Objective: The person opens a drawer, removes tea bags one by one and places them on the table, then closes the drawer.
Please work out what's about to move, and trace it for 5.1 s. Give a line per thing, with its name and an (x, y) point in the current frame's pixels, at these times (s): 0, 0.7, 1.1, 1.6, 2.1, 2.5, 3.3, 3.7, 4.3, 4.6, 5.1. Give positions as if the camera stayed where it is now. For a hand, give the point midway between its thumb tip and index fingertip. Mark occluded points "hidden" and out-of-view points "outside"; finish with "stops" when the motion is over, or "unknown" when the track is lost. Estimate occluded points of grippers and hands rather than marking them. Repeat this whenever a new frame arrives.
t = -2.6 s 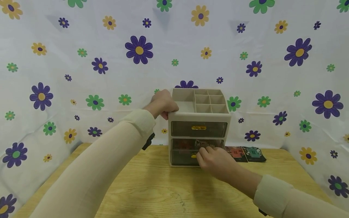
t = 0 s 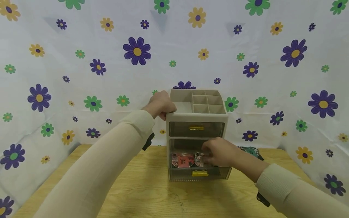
beige and black tea bag: (203, 159) (204, 158) (209, 156) (220, 134) (242, 132) (246, 164) (243, 181) (243, 182) (241, 181) (239, 179) (238, 173)
right hand: (196, 153) (196, 153) (200, 147) (218, 129) (238, 126) (236, 151) (232, 168) (231, 172) (230, 183) (228, 178) (227, 173)

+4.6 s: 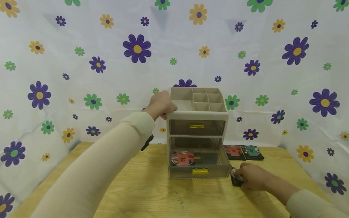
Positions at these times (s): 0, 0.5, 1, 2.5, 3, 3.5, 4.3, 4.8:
beige and black tea bag: (240, 177) (239, 172) (240, 169) hidden hidden (240, 170) stops
red and black tea bag: (183, 159) (183, 159) (183, 159) (182, 159) (183, 159) (191, 156) (222, 134) (250, 140)
right hand: (228, 177) (227, 172) (225, 159) (178, 153) (179, 154) (186, 148) (219, 128) (243, 129)

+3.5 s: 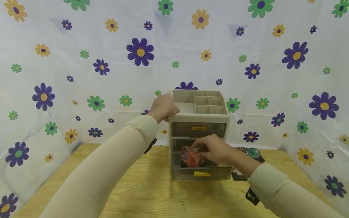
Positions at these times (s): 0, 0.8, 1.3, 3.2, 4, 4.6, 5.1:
red and black tea bag: (193, 157) (223, 136) (250, 141) (261, 170) stops
right hand: (188, 149) (220, 130) (244, 131) (252, 151) (219, 140) (191, 169) (191, 169)

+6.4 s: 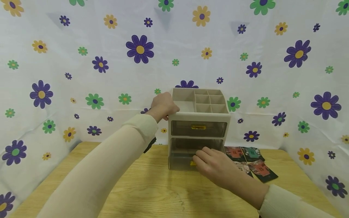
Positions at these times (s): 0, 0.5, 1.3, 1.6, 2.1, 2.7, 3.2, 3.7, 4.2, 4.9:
translucent drawer with yellow handle: (196, 162) (196, 156) (196, 147) stops
translucent drawer with yellow handle: (195, 159) (195, 159) (195, 159) (195, 159) (195, 159) (194, 159) (194, 159) (194, 166) (195, 173) (197, 181)
right hand: (188, 158) (187, 152) (189, 143) (189, 143) (190, 149) (189, 154) (190, 156) (190, 164) (191, 173) (192, 183)

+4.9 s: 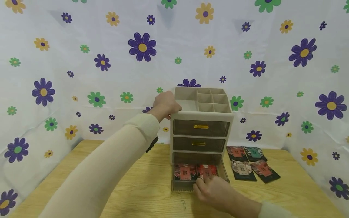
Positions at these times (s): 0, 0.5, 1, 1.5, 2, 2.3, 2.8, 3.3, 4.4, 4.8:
red and black tea bag: (207, 171) (207, 171) (205, 172) (208, 167) (216, 155) (233, 154) (254, 181) (255, 194) stops
right hand: (194, 182) (203, 162) (197, 169) (197, 165) (213, 153) (227, 151) (242, 171) (239, 180) (247, 162) (223, 154)

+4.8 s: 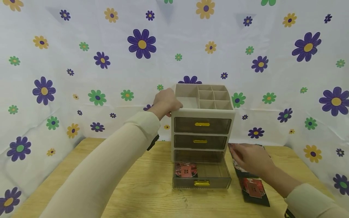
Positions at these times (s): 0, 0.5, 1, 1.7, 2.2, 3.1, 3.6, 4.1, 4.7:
red and black tea bag: (187, 170) (187, 170) (184, 170) (200, 164) (217, 154) (280, 177) (288, 195) (285, 195) (285, 199)
right hand: (224, 152) (187, 164) (178, 167) (192, 156) (211, 146) (265, 163) (270, 180) (268, 177) (240, 166)

